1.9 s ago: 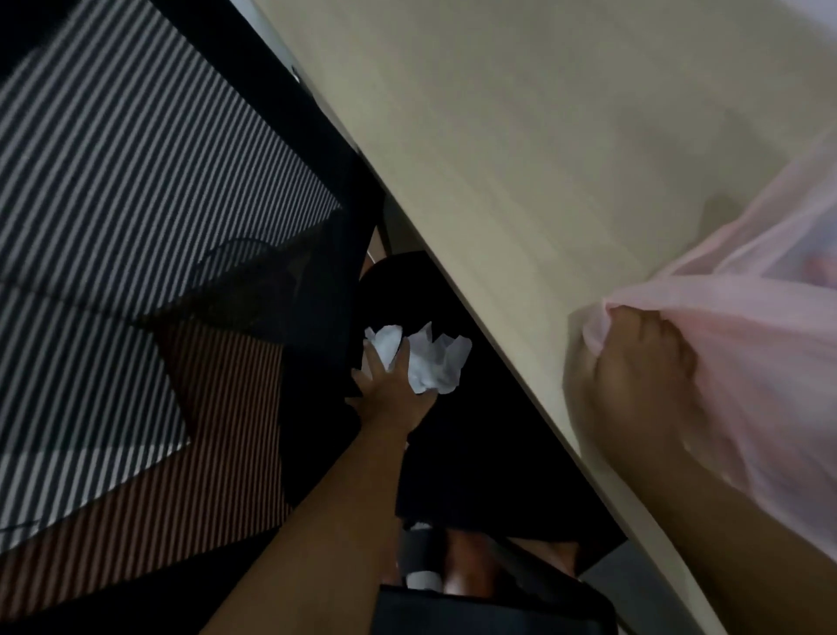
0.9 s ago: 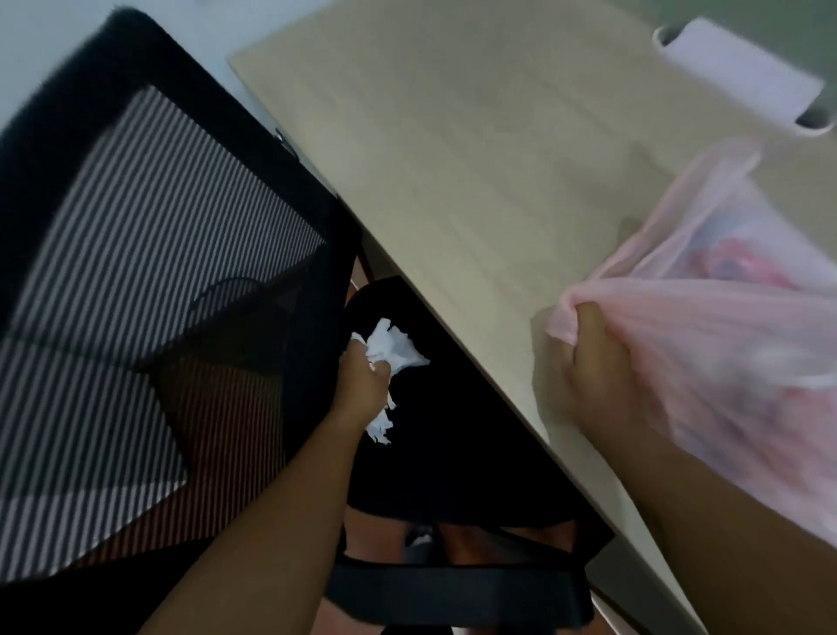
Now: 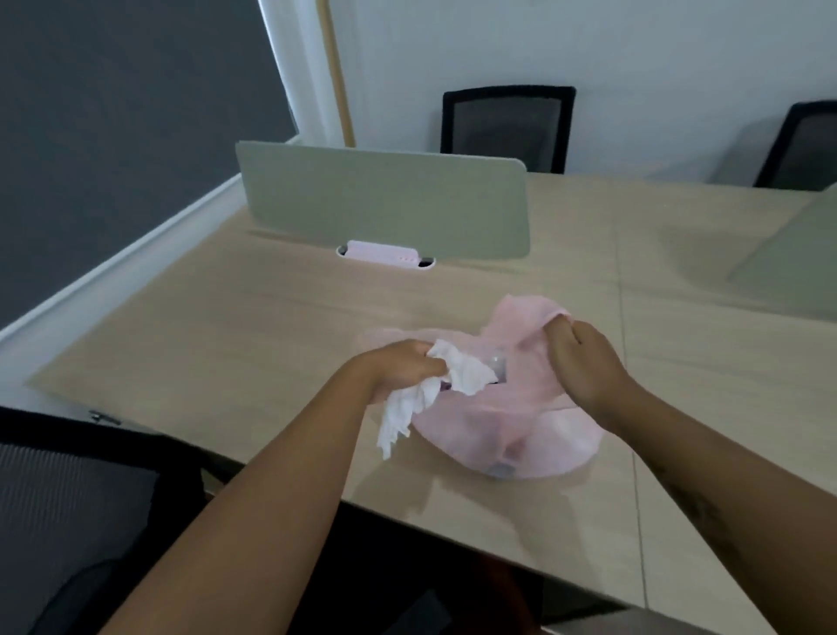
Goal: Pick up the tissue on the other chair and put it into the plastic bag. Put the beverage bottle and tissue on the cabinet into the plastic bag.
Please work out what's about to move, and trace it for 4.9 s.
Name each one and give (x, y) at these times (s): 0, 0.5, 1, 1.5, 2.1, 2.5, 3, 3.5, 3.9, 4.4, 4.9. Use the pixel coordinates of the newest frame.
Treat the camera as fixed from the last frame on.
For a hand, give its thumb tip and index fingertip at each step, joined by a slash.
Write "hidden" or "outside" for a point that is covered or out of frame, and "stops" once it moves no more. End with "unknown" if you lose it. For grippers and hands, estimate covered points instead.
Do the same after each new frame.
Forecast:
pink plastic bag: (504, 399) (528, 394) (494, 415) (503, 439) (508, 453) (499, 438) (510, 398) (354, 314) hidden hidden hidden
crumpled white tissue: (434, 382) (530, 377) (477, 380) (471, 406) hidden hidden hidden hidden hidden hidden hidden
black mesh office chair: (157, 556) (157, 556) (157, 556) (174, 614) (247, 583) (325, 571) (303, 539) (303, 539) (303, 539) hidden hidden
left hand: (443, 368)/(453, 372) (511, 388)/(528, 378) (205, 392)/(194, 395) outside outside (277, 564)/(175, 627) (362, 409)/(253, 378) outside unknown
right hand: (558, 315)/(542, 352) (644, 313)/(601, 329) (520, 290)/(498, 293) (485, 324)/(469, 335) (474, 319)/(461, 332) (492, 284)/(474, 294) (528, 172)/(500, 198) outside unknown

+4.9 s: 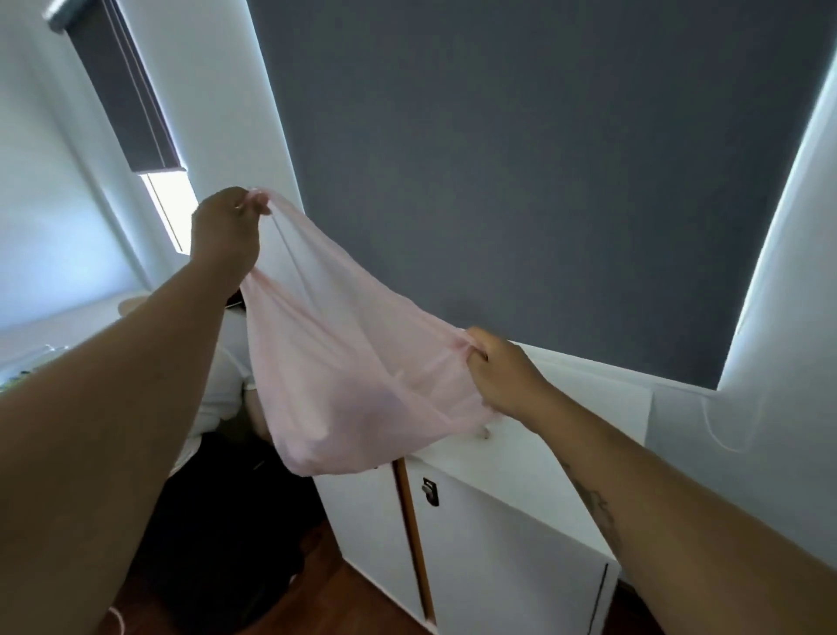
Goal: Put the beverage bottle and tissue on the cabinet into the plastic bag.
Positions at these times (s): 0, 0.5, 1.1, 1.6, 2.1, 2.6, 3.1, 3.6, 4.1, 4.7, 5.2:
pink plastic bag: (351, 367) (358, 312) (372, 351) (369, 360) (355, 364) (372, 376) (355, 373) (364, 372) (352, 377) (341, 368) (338, 357)
empty Coca-Cola bottle: hidden (465, 402) (465, 402) (467, 360) (378, 354) (395, 355) (365, 357) (396, 355) (384, 361) (382, 355) (380, 349)
empty Coca-Cola bottle: hidden (502, 387) (502, 387) (502, 387) (502, 387) (495, 393) (381, 340) (360, 353) (347, 353) (345, 346) (343, 340)
small white tissue: hidden hidden (438, 363) (438, 363) (438, 363) (438, 363) (438, 363) (438, 363) (424, 377) (331, 324) (324, 309)
left hand: (254, 192)/(265, 209) (336, 191)/(336, 208) (377, 266)/(358, 282) (367, 283)/(356, 298) (348, 267)/(348, 282) (374, 285)/(369, 300) (351, 276)/(351, 288) (331, 278)/(335, 285) (319, 283)/(323, 289) (325, 270)/(330, 280) (320, 279)/(311, 274)
right hand: (476, 348)/(455, 354) (427, 327)/(417, 337) (441, 387)/(468, 363) (444, 379)/(468, 344) (383, 362)/(377, 327) (468, 409)/(495, 378) (364, 369)/(363, 335) (435, 388)/(450, 356) (430, 397)/(436, 390) (331, 336)/(338, 317) (388, 322)/(395, 295)

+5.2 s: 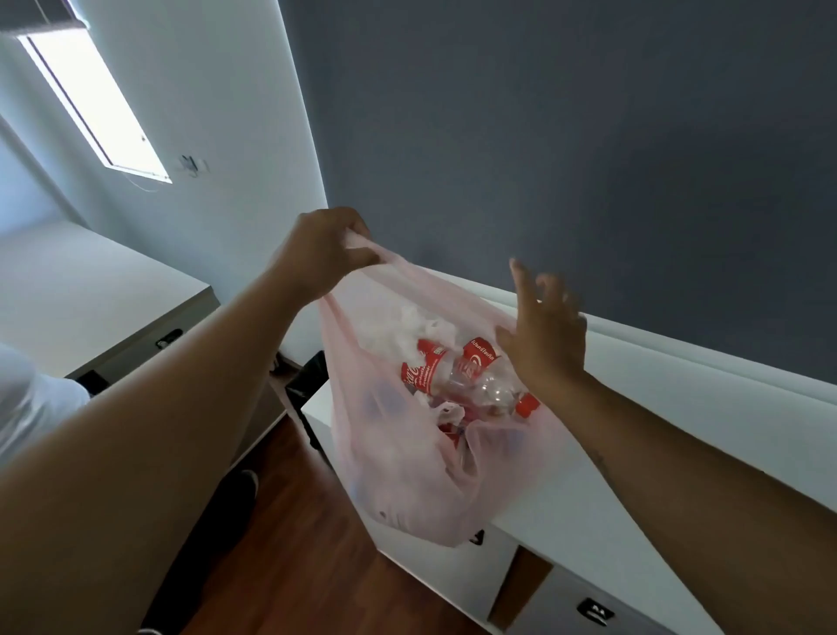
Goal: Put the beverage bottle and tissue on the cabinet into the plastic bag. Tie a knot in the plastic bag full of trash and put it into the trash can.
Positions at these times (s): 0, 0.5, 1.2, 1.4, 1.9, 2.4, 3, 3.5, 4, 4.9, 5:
pink plastic bag: (432, 406) (508, 340) (782, 373) (749, 371) (709, 332) (685, 367) (712, 379) (711, 385) (709, 389) (696, 421) (696, 422)
small white tissue: (416, 330) (514, 304) hidden hidden hidden hidden hidden hidden hidden hidden hidden
left hand: (384, 255)/(364, 242) (348, 267)/(351, 273) (667, 156)/(654, 175) (704, 158)/(668, 180) (585, 164)/(610, 187) (594, 208)/(622, 222) (637, 233)/(648, 235) (658, 246)/(673, 242) (685, 244)/(720, 268) (665, 303)/(684, 316) (671, 293)/(687, 313)
right hand: (504, 328)/(517, 280) (723, 264)/(709, 285) outside outside outside outside outside outside outside/(814, 263) (795, 330)/(749, 336) (807, 325)/(748, 337)

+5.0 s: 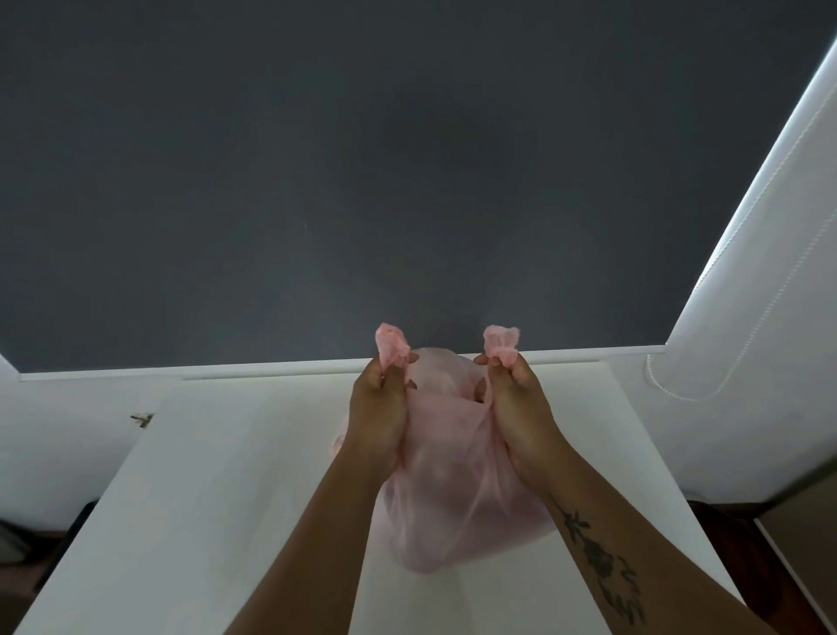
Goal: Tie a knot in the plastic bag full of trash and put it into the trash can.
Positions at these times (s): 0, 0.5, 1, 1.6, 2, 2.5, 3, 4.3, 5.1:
pink plastic bag: (455, 465) (457, 449) (460, 458) (462, 460) (468, 465) (458, 456) (458, 471) (452, 432) (435, 427)
left hand: (395, 343)/(420, 352) (394, 347)/(399, 343) (402, 348)/(414, 354) (453, 341)/(470, 353) (462, 334)/(453, 338) (426, 320)/(429, 340) (430, 322)/(423, 351) (358, 341)/(366, 370) (410, 378)/(382, 364)
right hand: (498, 342)/(468, 362) (513, 334)/(499, 321) (495, 345)/(486, 338) (466, 348)/(465, 346) (471, 326)/(457, 340) (488, 308)/(475, 332) (462, 386)/(440, 404) (549, 328)/(539, 360) (432, 380)/(452, 345)

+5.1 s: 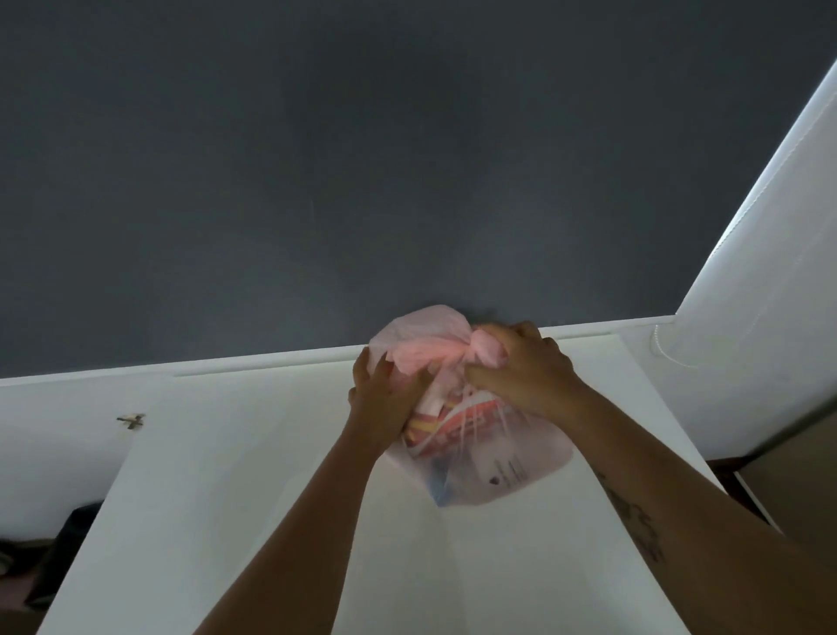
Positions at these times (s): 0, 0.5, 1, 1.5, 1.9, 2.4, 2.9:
pink plastic bag: (464, 412) (494, 420) outside outside outside outside (763, 512)
left hand: (437, 363)/(398, 349) (446, 354)/(437, 362) (799, 400)/(771, 404) outside outside (802, 468)/(801, 474) (725, 476)/(722, 478)
right hand: (462, 364)/(477, 325) (564, 359)/(560, 373) outside outside outside outside (790, 499)/(777, 497)

